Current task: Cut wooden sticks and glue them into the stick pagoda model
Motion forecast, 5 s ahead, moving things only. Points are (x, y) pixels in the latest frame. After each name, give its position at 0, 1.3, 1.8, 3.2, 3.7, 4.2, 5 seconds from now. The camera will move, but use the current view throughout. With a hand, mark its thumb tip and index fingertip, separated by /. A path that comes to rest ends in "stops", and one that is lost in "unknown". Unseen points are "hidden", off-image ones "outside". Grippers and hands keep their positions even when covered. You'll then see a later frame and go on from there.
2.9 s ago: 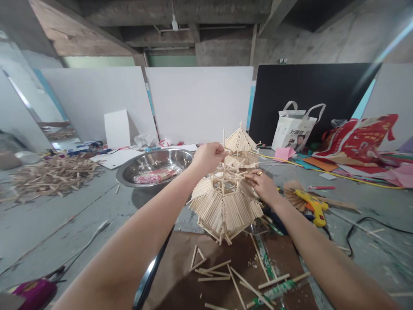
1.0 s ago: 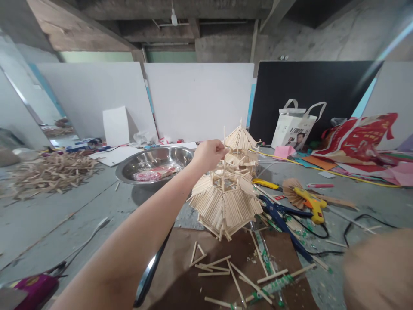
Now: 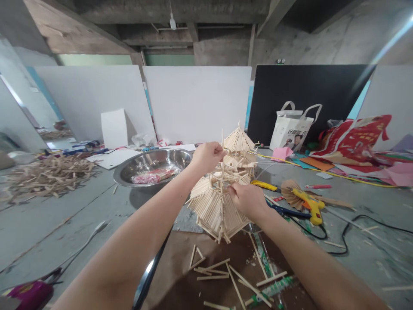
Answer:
right hand: (230, 188)/(232, 192) (325, 143)/(319, 156) (250, 170)/(247, 177) (264, 165)/(263, 171) (250, 194)/(232, 186) (242, 191)/(226, 183) (257, 178)/(255, 176)

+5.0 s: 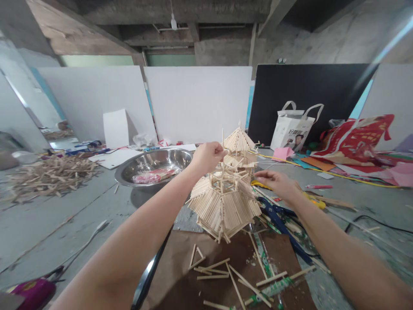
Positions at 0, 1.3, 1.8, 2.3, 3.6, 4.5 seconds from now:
right hand: (258, 178)/(255, 176) (221, 194)/(224, 181) (234, 213)/(228, 191) unknown

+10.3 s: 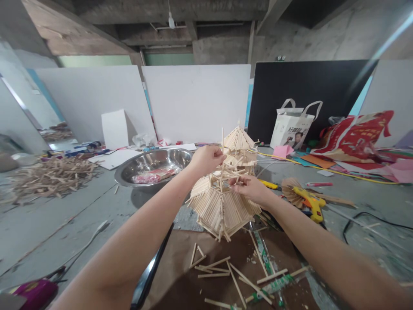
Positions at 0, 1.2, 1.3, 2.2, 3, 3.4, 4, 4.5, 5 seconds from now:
short wooden stick: (250, 282) (250, 282) (250, 282) (250, 282) (245, 254) (246, 254) (254, 269) (246, 278) (231, 259)
left hand: (225, 157)/(219, 162) (207, 203)/(209, 215) (221, 226)/(218, 236) (229, 277)/(229, 274) (226, 270)/(226, 270) (225, 271)/(227, 270) (239, 280)/(238, 273) (244, 291)/(246, 294) (227, 268)/(229, 270)
right hand: (230, 188)/(230, 187) (259, 195)/(258, 198) (258, 205)/(257, 210) (248, 278)/(252, 272) (250, 261)/(249, 259) (252, 259)/(247, 255) (253, 259)/(255, 256) (242, 285)/(246, 281) (255, 256)/(255, 256)

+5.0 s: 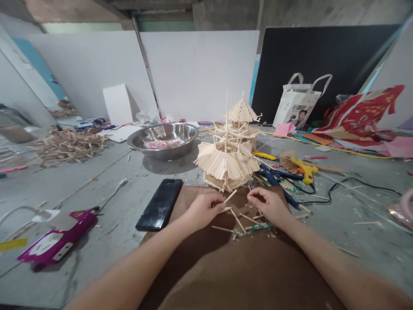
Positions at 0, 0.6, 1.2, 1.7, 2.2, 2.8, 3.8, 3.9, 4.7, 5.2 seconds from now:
wooden stick pagoda roof section: (227, 158) (227, 158) (227, 158) (227, 158) (225, 162) (226, 156) (236, 167) (238, 173) (242, 175) (246, 173)
short wooden stick: (229, 198) (206, 199) (204, 196) (204, 196) (204, 196) (204, 196) hidden hidden hidden hidden
short wooden stick: (238, 221) (238, 221) (206, 177) (184, 145) (193, 144) (186, 141) (190, 169) (189, 176) (191, 185) (205, 196)
left hand: (226, 205)/(227, 209) (205, 195)/(206, 196) (226, 220)/(229, 219) (187, 155)/(190, 162) (197, 148)/(197, 152) (190, 147)/(194, 154) (194, 174)/(200, 181) (195, 179)/(201, 184) (195, 186)/(200, 188) (205, 198)/(210, 189)
right hand: (248, 198)/(248, 200) (239, 219)/(242, 221) (237, 217)/(237, 220) (262, 154)/(261, 156) (245, 146)/(244, 151) (251, 154)/(254, 145) (259, 184)/(262, 166) (260, 188)/(265, 170) (266, 194)/(270, 176) (274, 188)/(275, 179)

